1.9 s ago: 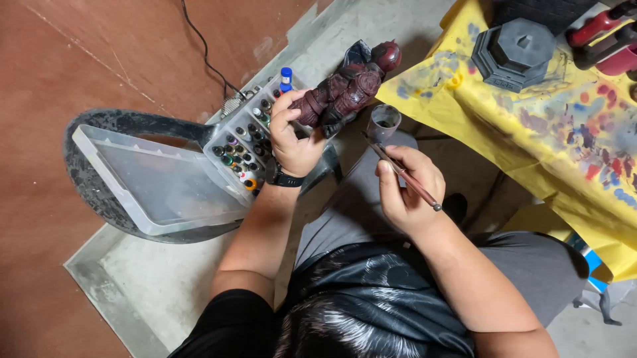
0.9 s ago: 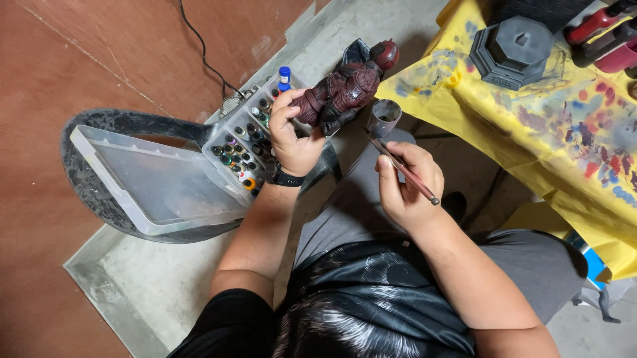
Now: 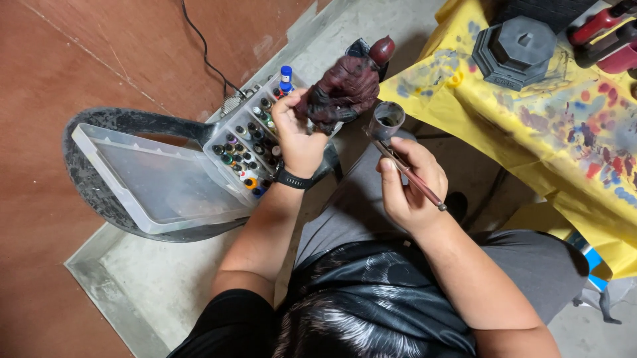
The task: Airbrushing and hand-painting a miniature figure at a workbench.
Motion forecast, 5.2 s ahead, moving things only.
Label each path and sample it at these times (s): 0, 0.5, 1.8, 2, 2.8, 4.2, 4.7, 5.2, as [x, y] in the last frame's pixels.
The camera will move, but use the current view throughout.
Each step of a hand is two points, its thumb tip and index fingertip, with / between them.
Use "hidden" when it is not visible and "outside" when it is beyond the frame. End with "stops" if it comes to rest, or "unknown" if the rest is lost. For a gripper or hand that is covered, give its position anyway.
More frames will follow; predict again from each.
dark red superhero figure: [344, 87] [349, 90] [356, 115] [376, 147] [399, 152] [371, 145] [368, 139] [392, 127]
airbrush with red handle: [398, 162] [403, 176] [446, 135] [452, 131] [440, 127] [443, 160] [467, 186] [466, 209]
left hand: [333, 111]/[298, 101] [345, 127]/[325, 110] [330, 140]/[371, 152] [348, 161]/[387, 180] [372, 173]/[408, 193] [368, 157]/[361, 110] [361, 149]/[355, 102] [391, 139]/[376, 96]
right hand: [387, 158]/[396, 141] [387, 192]/[380, 178] [417, 139]/[425, 122] [425, 138]/[431, 119] [436, 129]/[421, 121] [429, 162]/[424, 156] [455, 185]/[452, 174] [459, 207]/[469, 193]

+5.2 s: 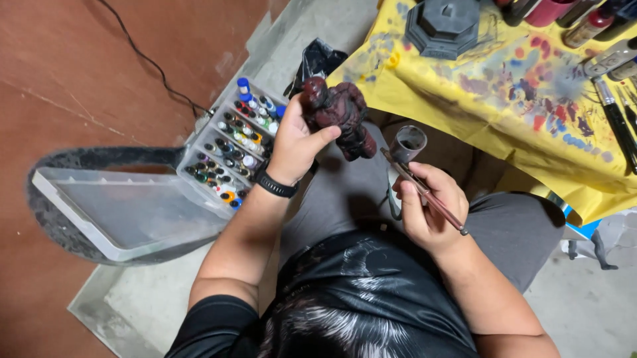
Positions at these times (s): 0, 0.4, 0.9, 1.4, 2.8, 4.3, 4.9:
airbrush with red handle: [416, 181] [413, 185] [410, 184] [407, 185] [416, 180] [399, 182] [388, 183]
left hand: [340, 128]/[318, 89] [341, 131]/[321, 89] [340, 132]/[320, 91] [340, 133]/[320, 92] [339, 136]/[320, 94] [332, 119]/[297, 115] [332, 113]/[300, 112]
right hand: [410, 181]/[416, 165] [402, 183]/[413, 169] [401, 182]/[412, 168] [397, 185]/[407, 171] [408, 178]/[416, 165] [393, 185]/[402, 173] [380, 187]/[386, 169]

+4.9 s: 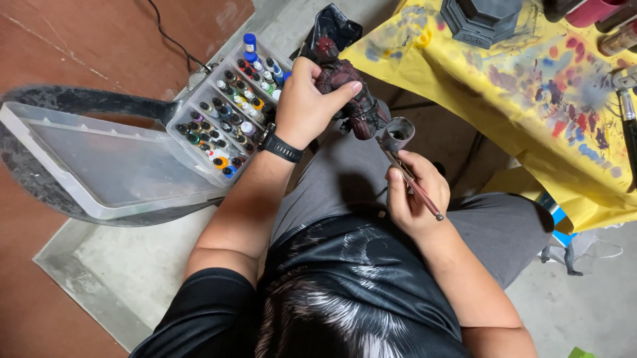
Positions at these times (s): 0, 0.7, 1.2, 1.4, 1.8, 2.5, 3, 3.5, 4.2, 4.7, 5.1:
dark red superhero figure: [348, 89] [387, 9] outside outside outside outside outside outside outside outside outside
airbrush with red handle: [404, 169] [435, 165] [449, 163] [448, 162] [447, 163] [444, 163] stops
gray display base with brick wall: [482, 20] [482, 20] [482, 20] [482, 20] [482, 20] [482, 20] [482, 20] [482, 20] [482, 20] [493, 10] outside
left hand: [355, 86]/[318, 80] [390, 30]/outside outside outside outside outside outside outside outside [496, 23]/outside [500, 10]/outside
right hand: [395, 172]/[405, 154] [426, 167]/[433, 153] [443, 165]/[448, 153] [442, 164]/[447, 153] [439, 165]/[445, 153] [436, 165]/[442, 153] stops

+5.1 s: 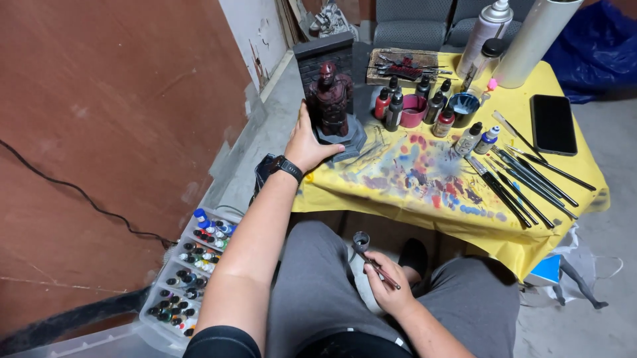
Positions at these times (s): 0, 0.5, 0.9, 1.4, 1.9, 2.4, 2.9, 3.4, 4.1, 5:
dark red superhero figure: [330, 98] [333, 81] stops
airbrush with red handle: [371, 262] [374, 260] [381, 258] [387, 259] [372, 260] [380, 263] [389, 265] [419, 251] [382, 225] [385, 217]
gray display base with brick wall: [340, 138] [341, 118] stops
clear plastic bottle: [481, 68] [481, 68] [481, 68] [481, 68] [481, 68] [489, 67] [534, 34] [354, 221] [340, 244] [333, 172]
black bottle cap: [493, 47] [493, 47] [493, 47] [493, 47] [493, 47] [495, 47] [543, 1] [373, 209] [358, 234] [369, 225]
left hand: [344, 147]/[301, 102] [349, 127]/[304, 88] [302, 163]/[297, 158] [288, 247]/[295, 250] [448, 135]/[448, 115] [506, 69]/[478, 49] [553, 33]/[531, 7] [378, 238]/[372, 202] [357, 258]/[348, 231] [340, 185]/[342, 159]
right hand: [367, 267]/[367, 255] [368, 263]/[365, 252] [374, 262]/[365, 257] [375, 260]/[369, 253] [363, 262]/[360, 259] [360, 261]/[352, 255] [373, 255]/[365, 249] [404, 255]/[396, 248] [357, 243]/[370, 233] [357, 237]/[368, 220]

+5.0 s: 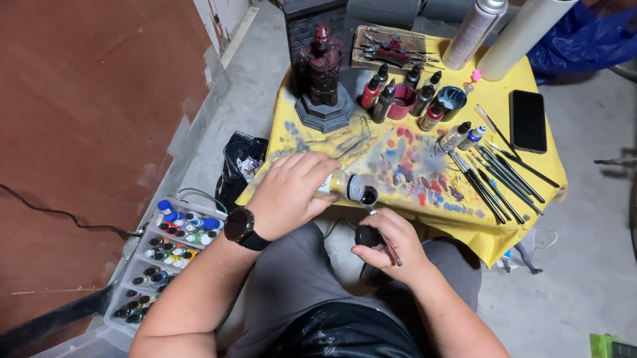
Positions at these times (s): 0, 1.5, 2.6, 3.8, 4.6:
airbrush with red handle: [379, 224] [378, 222] [391, 218] [382, 225] [387, 235]
clear plastic bottle: [330, 183] [336, 183] [346, 239] [355, 250] [353, 268]
black bottle cap: [366, 237] [365, 233] [376, 230] [374, 240] [379, 252]
left hand: [336, 195]/[338, 166] [327, 181]/[341, 161] [362, 253]/[359, 217] [373, 263]/[361, 236] [375, 279]/[371, 274]
right hand: [352, 246]/[361, 226] [351, 240]/[361, 226] [364, 239]/[372, 216] [374, 256]/[367, 230] [378, 270]/[364, 239]

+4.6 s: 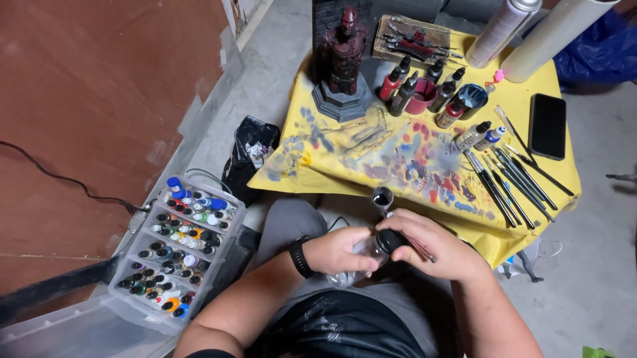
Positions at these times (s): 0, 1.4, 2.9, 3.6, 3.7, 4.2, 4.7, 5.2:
airbrush with red handle: [398, 225] [423, 216] [399, 227] [391, 219] [389, 219] [386, 205] [386, 205] [381, 216]
clear plastic bottle: [360, 256] [398, 158] [497, 53] stops
black bottle cap: [389, 241] [395, 133] [511, 34] stops
left hand: [381, 268]/[377, 263] [410, 160]/[396, 123] [535, 69]/[542, 38] [309, 244]/[313, 246] [314, 242]/[319, 244] [336, 233]/[338, 228] [374, 209]/[380, 211] [378, 218]/[390, 216]
right hand: [386, 258]/[374, 227] [410, 221]/[403, 212] [390, 231]/[387, 232] [380, 224]/[375, 224] [377, 225]/[373, 225] [372, 214]/[368, 205] [370, 221]/[374, 196] [510, 197]/[515, 192]

